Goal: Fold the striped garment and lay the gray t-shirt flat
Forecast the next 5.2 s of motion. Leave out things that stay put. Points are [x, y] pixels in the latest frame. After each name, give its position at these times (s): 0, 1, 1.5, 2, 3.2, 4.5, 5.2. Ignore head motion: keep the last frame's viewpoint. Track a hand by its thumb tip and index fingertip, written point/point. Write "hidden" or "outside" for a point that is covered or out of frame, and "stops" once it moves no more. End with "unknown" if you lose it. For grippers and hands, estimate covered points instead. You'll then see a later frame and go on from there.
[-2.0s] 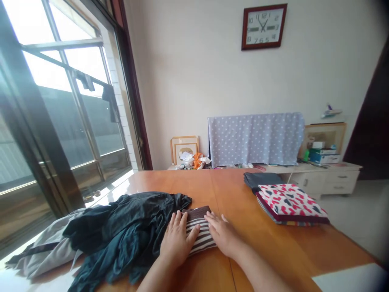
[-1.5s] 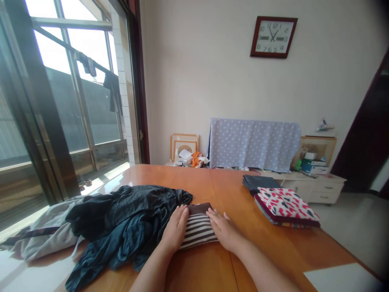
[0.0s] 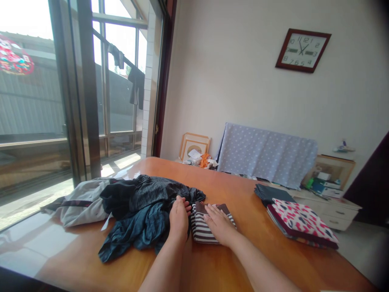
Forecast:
brown and white striped garment: [207, 225] [213, 224] [217, 228] [223, 231] [224, 228] [246, 233] [319, 209]
left hand: [178, 197]/[186, 199] [196, 208]/[195, 208] [200, 211]/[197, 209] [200, 198]/[206, 206] [212, 209]/[212, 203] [237, 213]/[229, 203] [302, 194]/[296, 190]
right hand: [205, 216]/[205, 207] [229, 211]/[232, 206] [224, 213]/[223, 218] [241, 220]/[234, 213] [252, 220]/[236, 226] [290, 241]/[269, 242] [352, 217]/[340, 211]

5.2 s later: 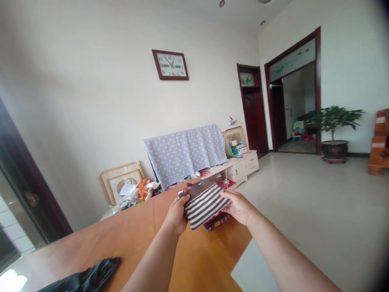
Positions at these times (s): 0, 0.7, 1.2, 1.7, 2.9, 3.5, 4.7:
brown and white striped garment: [205, 204] [214, 199] [213, 200] [216, 198] [217, 197] [211, 204] [211, 204]
dark gray t-shirt: [91, 277] [91, 277] [91, 277] [91, 277] [91, 277] [91, 277] outside
left hand: [191, 197]/[189, 194] [204, 191]/[201, 191] [203, 190]/[201, 192] [208, 188]/[206, 182] unknown
right hand: [222, 195]/[218, 192] [230, 191]/[229, 188] [229, 192]/[229, 191] [227, 193]/[223, 187] [225, 197]/[220, 192] [225, 199]/[222, 190] outside

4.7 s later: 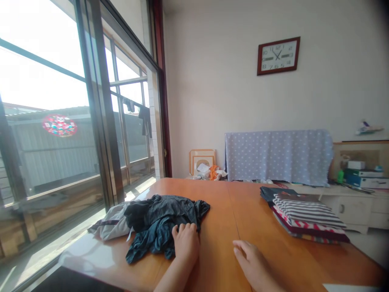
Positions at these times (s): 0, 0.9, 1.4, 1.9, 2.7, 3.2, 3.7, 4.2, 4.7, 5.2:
dark gray t-shirt: [179, 209] [200, 226] [215, 230] [212, 229] [207, 228] [217, 231] [227, 233] [222, 228] stops
dark teal garment: [153, 238] [153, 238] [153, 238] [153, 238] [153, 238] [153, 238] [153, 240] [152, 234] [163, 220] [147, 216]
left hand: [195, 234]/[199, 235] [202, 251]/[204, 239] [202, 253]/[200, 245] [198, 250]/[191, 230] [232, 253]/[238, 249] [202, 258]/[207, 248] [190, 251]/[188, 236] [175, 236]/[180, 210] [155, 202]/[158, 192] [146, 208]/[144, 200]
right hand: [238, 249]/[233, 244] [229, 258]/[227, 246] [272, 241]/[259, 237] unknown

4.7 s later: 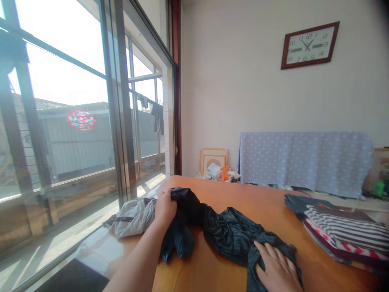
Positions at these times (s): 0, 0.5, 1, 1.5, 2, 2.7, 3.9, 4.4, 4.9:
dark gray t-shirt: [243, 238] [243, 239] [244, 241] [243, 240] [242, 239] [241, 243] [254, 267] [251, 264] [258, 279]
dark teal garment: [179, 223] [161, 215] [151, 220] stops
left hand: [171, 201]/[173, 191] [161, 207]/[158, 197] [179, 213]/[178, 207] [177, 201]/[177, 200] [203, 212]/[200, 200] [181, 218]/[181, 215] [271, 282]/[267, 288] [225, 256]/[227, 257] [190, 237]/[185, 233]
right hand: [260, 264]/[256, 245] [260, 266]/[256, 246] [260, 264]/[257, 246] [261, 264]/[256, 245] [260, 262]/[255, 243] [332, 262]/[322, 255] outside unknown

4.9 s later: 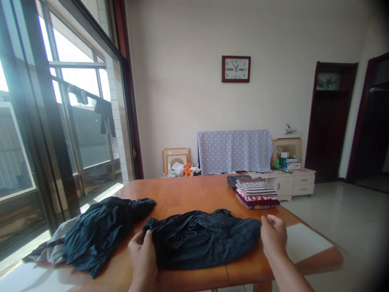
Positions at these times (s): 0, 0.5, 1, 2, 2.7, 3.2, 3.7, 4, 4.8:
dark gray t-shirt: [202, 238] [204, 240] [207, 236] [202, 234] [209, 228] [210, 230] [199, 239] [202, 241] [208, 239]
left hand: [148, 230]/[144, 229] [195, 229]/[190, 216] [191, 211]/[196, 215] unknown
right hand: [262, 215]/[266, 215] [221, 231]/[219, 228] [234, 212]/[235, 210] [231, 199]/[231, 202] [235, 198]/[218, 193] [240, 194]/[220, 192] [223, 209]/[222, 208] [219, 226]/[221, 226] [228, 208]/[225, 207]

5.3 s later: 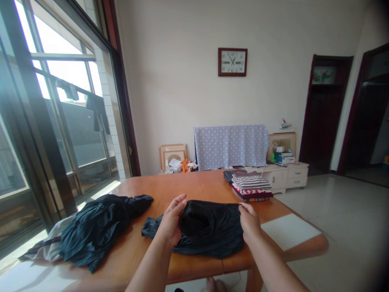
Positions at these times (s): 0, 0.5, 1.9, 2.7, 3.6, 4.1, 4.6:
dark gray t-shirt: [205, 231] [203, 232] [193, 230] [195, 225] [186, 241] [189, 210] [191, 205]
left hand: [188, 202]/[186, 197] [194, 207]/[195, 199] [166, 200]/[164, 202] [147, 204]/[150, 213] [147, 233]/[146, 248] [159, 175]/[153, 173] [162, 223]/[165, 213]
right hand: [239, 204]/[239, 203] [220, 212]/[218, 214] [214, 223]/[214, 218] [236, 191]/[235, 187] unknown

